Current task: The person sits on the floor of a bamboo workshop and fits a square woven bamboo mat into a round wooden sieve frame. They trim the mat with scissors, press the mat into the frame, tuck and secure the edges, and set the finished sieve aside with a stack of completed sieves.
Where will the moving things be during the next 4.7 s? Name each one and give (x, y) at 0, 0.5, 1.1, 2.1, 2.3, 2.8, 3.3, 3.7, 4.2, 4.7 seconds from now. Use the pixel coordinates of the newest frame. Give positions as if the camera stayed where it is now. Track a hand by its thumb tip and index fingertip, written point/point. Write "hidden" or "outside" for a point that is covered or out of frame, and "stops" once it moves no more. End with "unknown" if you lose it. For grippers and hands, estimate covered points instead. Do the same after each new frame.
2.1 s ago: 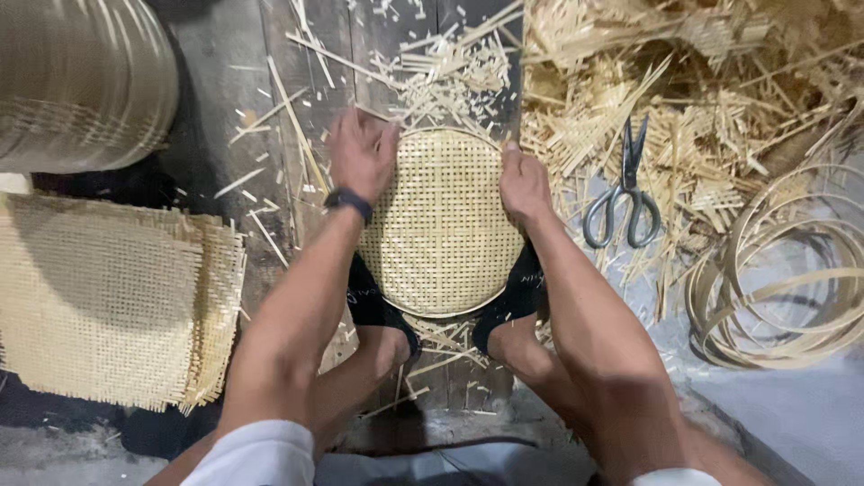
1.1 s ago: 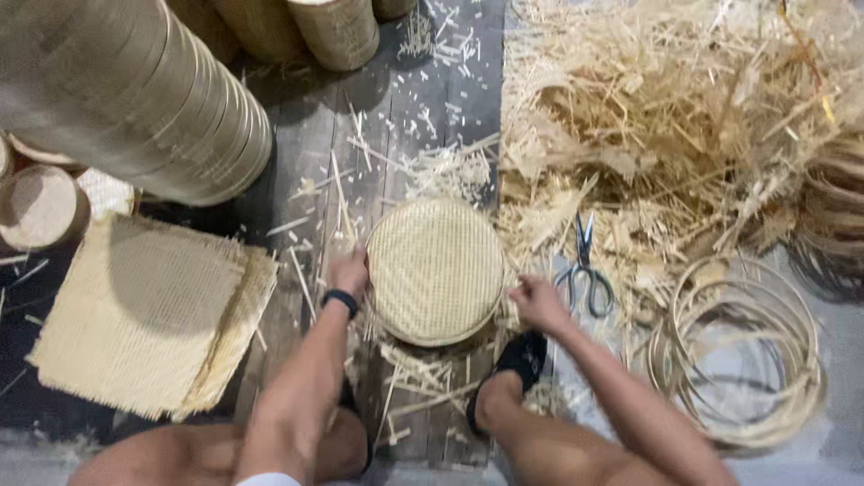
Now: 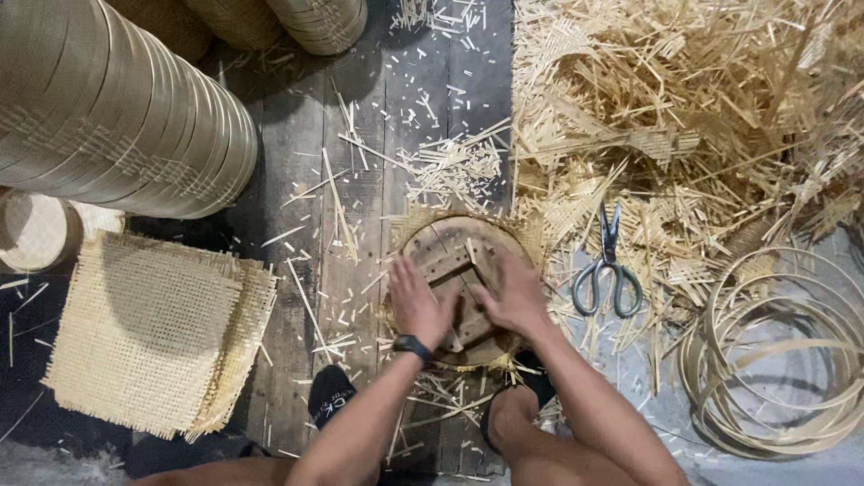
metal scissors: (607, 262) (607, 262) (603, 276) (540, 291) (529, 279) (520, 276) (530, 275) (529, 277) (527, 279) (517, 272)
round wooden mold: (463, 290) (456, 301) (450, 288) (444, 293) (444, 296) (437, 299) (433, 296) (430, 300) (431, 300) (430, 293)
round woven bamboo sieve: (463, 290) (456, 301) (450, 288) (444, 293) (444, 296) (437, 299) (433, 296) (430, 300) (431, 300) (430, 293)
left hand: (440, 285)/(399, 258) (429, 303)/(411, 254) (493, 308)/(473, 254) (463, 337)/(486, 293) (461, 339)/(484, 298) (431, 347)/(475, 312) (463, 342)/(449, 285) (431, 338)/(451, 295) (460, 319)/(435, 269) (471, 328)/(451, 262)
right hand: (482, 287)/(503, 248) (463, 296)/(474, 253) (584, 314)/(613, 300) (550, 306)/(562, 304) (537, 301)/(560, 287) (539, 300)/(555, 297) (541, 291)/(551, 283) (528, 291)/(550, 291) (537, 293)/(554, 280) (525, 292)/(544, 268)

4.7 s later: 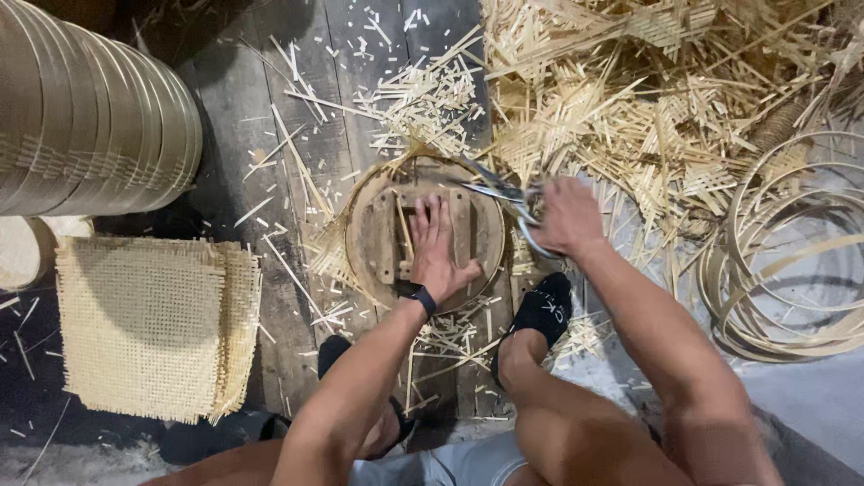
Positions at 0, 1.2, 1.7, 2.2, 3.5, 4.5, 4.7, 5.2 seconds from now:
metal scissors: (516, 197) (522, 198) (509, 196) (499, 186) (506, 189) (690, 111) (652, 133) (580, 209)
round wooden mold: (425, 234) (420, 234) (423, 234) (424, 238) (429, 243) (422, 254) stops
round woven bamboo sieve: (425, 234) (420, 234) (423, 234) (424, 238) (429, 243) (421, 253) stops
bunch of bamboo offcuts: (567, 128) (567, 128) (567, 128) (567, 128) (567, 128) (707, 26) (720, 44) (619, 94)
left hand: (474, 263)/(442, 197) (475, 248)/(427, 213) (476, 275)/(449, 227) (460, 293)/(450, 240) (473, 283)/(447, 214) (430, 167)/(415, 162) (469, 112)/(463, 104) (447, 178)/(435, 177)
right hand: (528, 216)/(545, 188) (539, 219)/(556, 197) (518, 215)/(544, 192) (518, 203)/(540, 190) (524, 210)/(535, 194) (660, 122)/(694, 123) (627, 142)/(668, 143) (498, 247)/(506, 244)

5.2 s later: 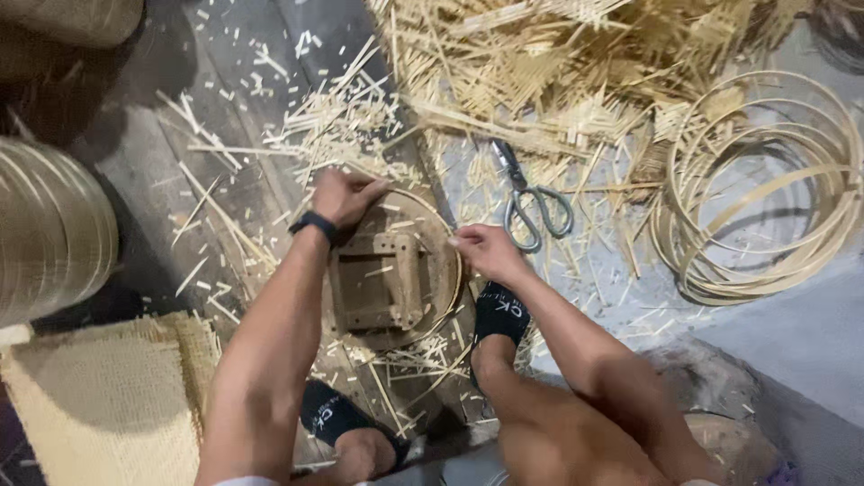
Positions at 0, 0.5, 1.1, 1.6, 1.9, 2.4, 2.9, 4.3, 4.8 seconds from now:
round wooden mold: (382, 270) (389, 269) (390, 234) (392, 233) (361, 223) (480, 286) (428, 220) (343, 220) (343, 220)
round woven bamboo sieve: (382, 270) (390, 269) (392, 233) (395, 231) (347, 225) (312, 205) (319, 223) hidden hidden
left hand: (387, 187)/(376, 187) (364, 180)/(357, 178) (310, 244)/(308, 257) (379, 315)/(366, 310) (346, 300)/(320, 289) (222, 257)/(222, 235) (187, 211)/(205, 217) unknown
right hand: (456, 242)/(464, 236) (456, 251)/(467, 248) (470, 227)/(472, 220) (473, 249)/(478, 245) (418, 231)/(412, 205) (537, 231)/(493, 210) (476, 239)/(439, 247) (467, 263)/(469, 263) (466, 263)/(470, 262)

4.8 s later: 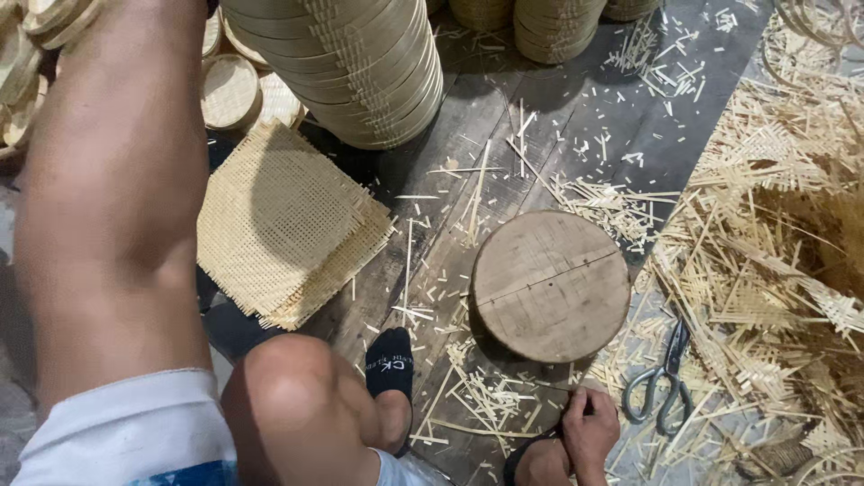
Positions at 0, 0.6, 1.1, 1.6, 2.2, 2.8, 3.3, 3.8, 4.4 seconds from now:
square woven bamboo mat: (274, 219) (274, 219) (259, 200) (251, 190) (490, 261) (504, 319) (538, 303) (599, 349) (542, 298)
square woven bamboo mat: hidden hidden hidden (303, 231) (373, 170) (255, 285) stops
right hand: (580, 390)/(581, 392) (582, 389)/(582, 393) (581, 389)/(582, 393) (582, 388)/(582, 389) (662, 393)/(618, 376) (591, 370)/(598, 362) (585, 378)/(619, 366) (520, 358)/(544, 322) (513, 354)/(539, 316)

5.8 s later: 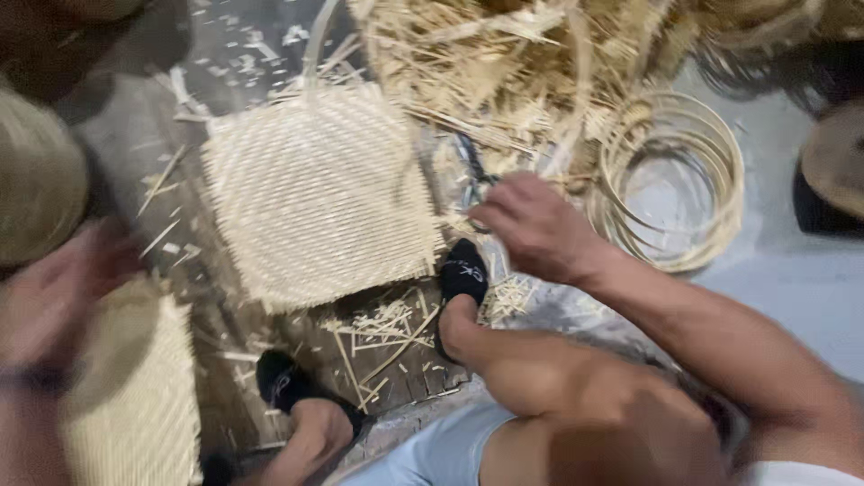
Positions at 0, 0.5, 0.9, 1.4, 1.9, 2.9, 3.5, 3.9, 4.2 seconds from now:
square woven bamboo mat: (321, 196) (321, 196) (321, 196) (321, 196) (321, 196) (313, 169) (315, 176) (334, 188) (329, 187)
thin bamboo hoop: (448, 74) (290, 157) (295, 183) (326, 187) (329, 193) (320, 178) (320, 179) (338, 191) (333, 190)
left hand: (111, 214)/(118, 192) (167, 180)/(200, 181) (177, 195)/(198, 212) (256, 211)/(241, 199) (260, 216)/(249, 210) (293, 135)/(275, 113) (299, 100)/(303, 115) (313, 108)/(310, 130) (277, 114)/(278, 132)
right hand: (510, 229)/(482, 215) (417, 66)/(414, 95) (409, 95)/(413, 124) (419, 160)/(409, 131) (422, 164)/(422, 154) (345, 270)/(329, 204) (337, 111)/(334, 103) (384, 117)/(392, 140) (387, 114)/(396, 140)

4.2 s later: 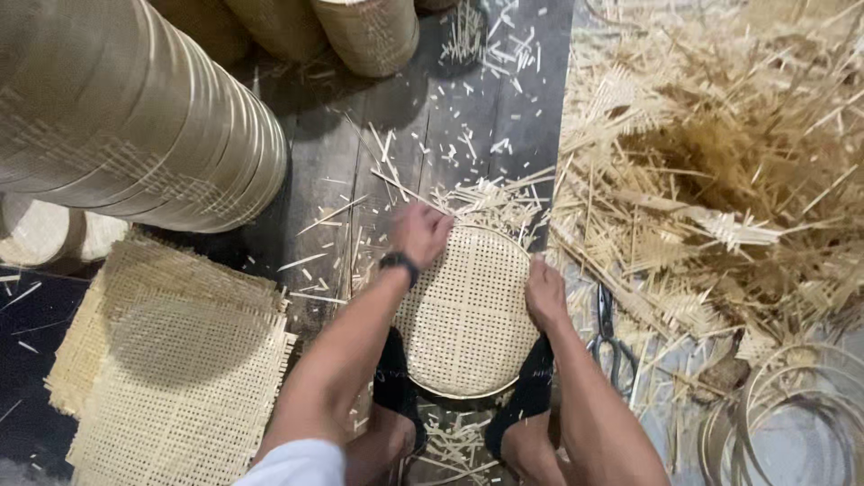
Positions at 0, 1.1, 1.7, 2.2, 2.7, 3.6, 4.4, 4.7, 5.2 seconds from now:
metal scissors: (606, 339) (606, 339) (606, 339) (615, 345) (618, 395) (575, 348) (609, 367) (586, 363) (565, 347)
round wooden mold: hidden hidden (488, 345) (475, 346) (475, 346) (484, 345) (476, 352) stops
square woven bamboo mat: (467, 309) (468, 317) (485, 337) (474, 343) (474, 343) (475, 341) (467, 344) stops
thin bamboo hoop: (467, 311) (468, 315) (484, 330) (474, 340) (474, 340) (477, 337) (468, 343) stops
left hand: (450, 220)/(438, 229) (386, 265)/(382, 275) (375, 273)/(405, 273) (558, 369)/(570, 361) (536, 329)/(512, 305) (527, 355)/(493, 295) (509, 382)/(503, 314) (511, 379)/(503, 316) (495, 400)/(509, 337)
right hand: (539, 254)/(532, 273) (536, 333)/(549, 326) (591, 321)/(560, 322) (593, 366)/(625, 357) (600, 411)/(621, 403) (570, 365)/(596, 365) (566, 366)/(562, 382) (566, 376)/(576, 389) (559, 359)/(583, 348)

